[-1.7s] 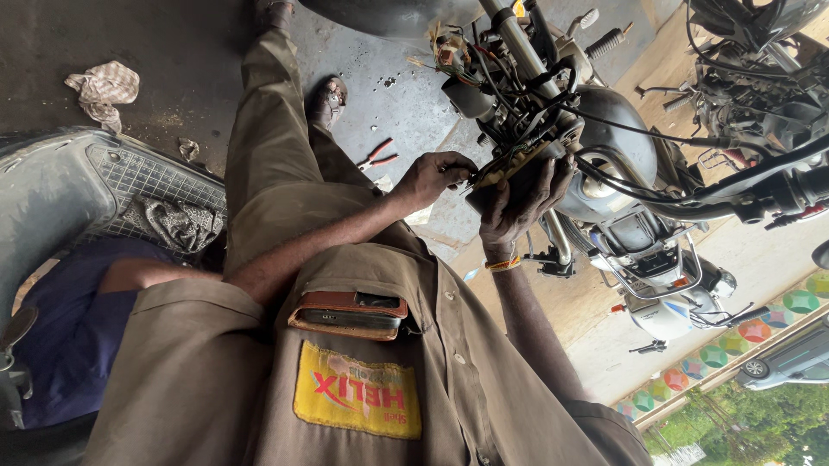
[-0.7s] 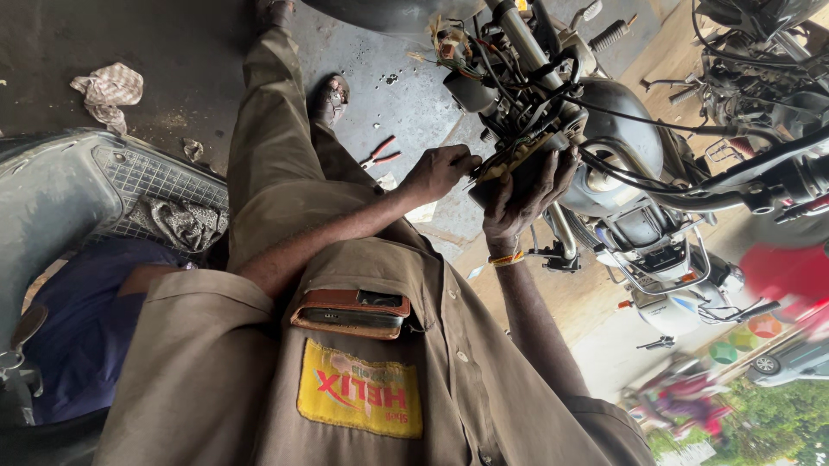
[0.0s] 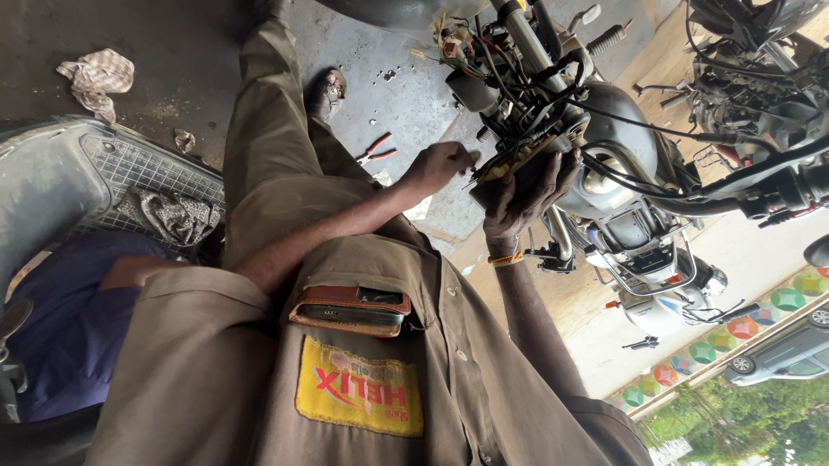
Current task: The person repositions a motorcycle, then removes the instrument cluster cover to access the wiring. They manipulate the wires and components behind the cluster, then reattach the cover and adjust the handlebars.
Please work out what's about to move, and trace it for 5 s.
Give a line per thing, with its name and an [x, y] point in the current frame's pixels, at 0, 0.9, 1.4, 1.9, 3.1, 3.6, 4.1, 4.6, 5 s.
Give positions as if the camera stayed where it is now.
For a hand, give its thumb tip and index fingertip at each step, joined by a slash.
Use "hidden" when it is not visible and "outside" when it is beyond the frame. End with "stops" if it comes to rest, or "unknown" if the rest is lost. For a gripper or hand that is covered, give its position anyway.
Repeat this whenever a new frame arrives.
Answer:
left hand: [475, 158]/[469, 169] [472, 169]/[479, 156] [436, 128]/[443, 129] [460, 123]/[468, 126] [507, 129]/[513, 136] [505, 142]/[508, 137] [505, 142]/[506, 127] [503, 126]/[502, 129] [506, 131]/[498, 127]

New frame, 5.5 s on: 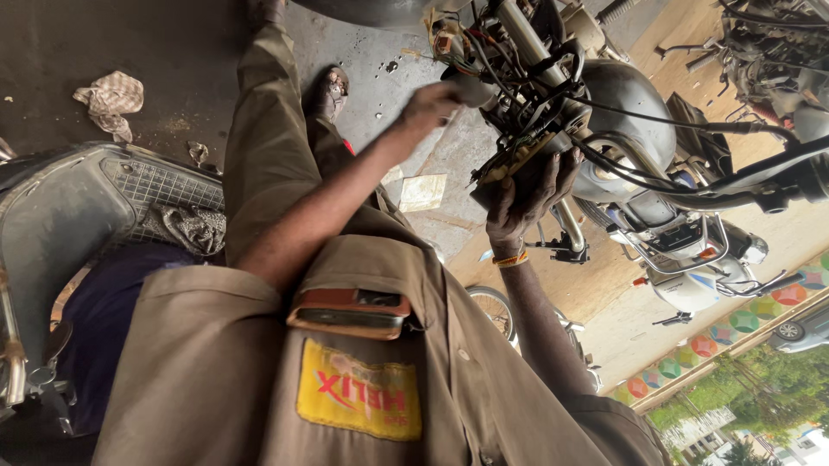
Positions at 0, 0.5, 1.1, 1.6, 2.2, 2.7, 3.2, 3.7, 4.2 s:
black instrument cluster: [523, 170] [529, 178] [527, 175] [528, 177] [524, 171] [499, 166] [482, 139] [486, 138] [478, 131]
left hand: [457, 118]/[462, 111] [446, 151]/[444, 155] [484, 154]/[484, 163] [497, 162]/[491, 168] [487, 159]/[490, 159] [470, 152]/[483, 148] [455, 122]/[469, 130] [478, 166]/[497, 144] [455, 160]/[481, 139]

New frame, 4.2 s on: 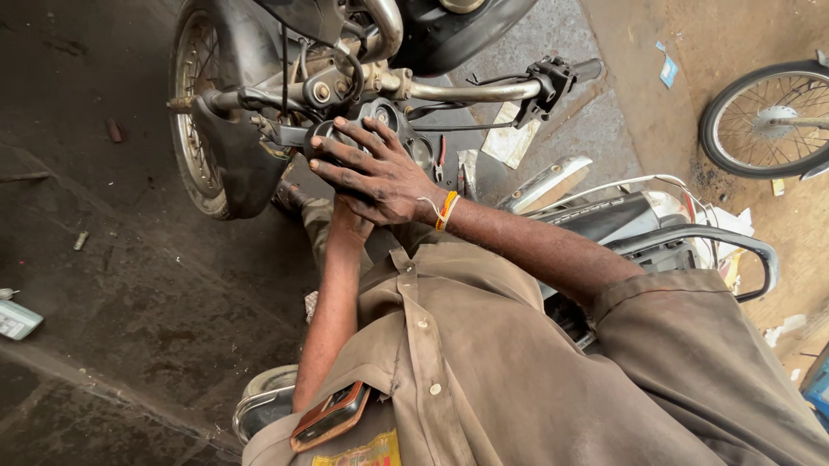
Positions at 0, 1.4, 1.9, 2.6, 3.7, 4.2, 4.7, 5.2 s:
black instrument cluster: [365, 145] [376, 156] [400, 154] [442, 166] [502, 162] stops
chrome motorcycle handlebar: [381, 75] [381, 75] [381, 75] [381, 75] [348, 56] [377, 61] [358, 52] hidden
left hand: [380, 179]/[367, 151] [378, 175]/[358, 142] [381, 177]/[372, 146] [351, 161]/[354, 133] [303, 337]/[302, 341] [257, 302]/[257, 294] [249, 339]/[249, 332] [253, 344]/[251, 336]
right hand: [344, 202]/[313, 164] [345, 201]/[313, 164] [340, 199]/[311, 163] [338, 198]/[309, 163] [532, 134]/[527, 140] [479, 217]/[488, 233] [500, 193]/[503, 190] unknown

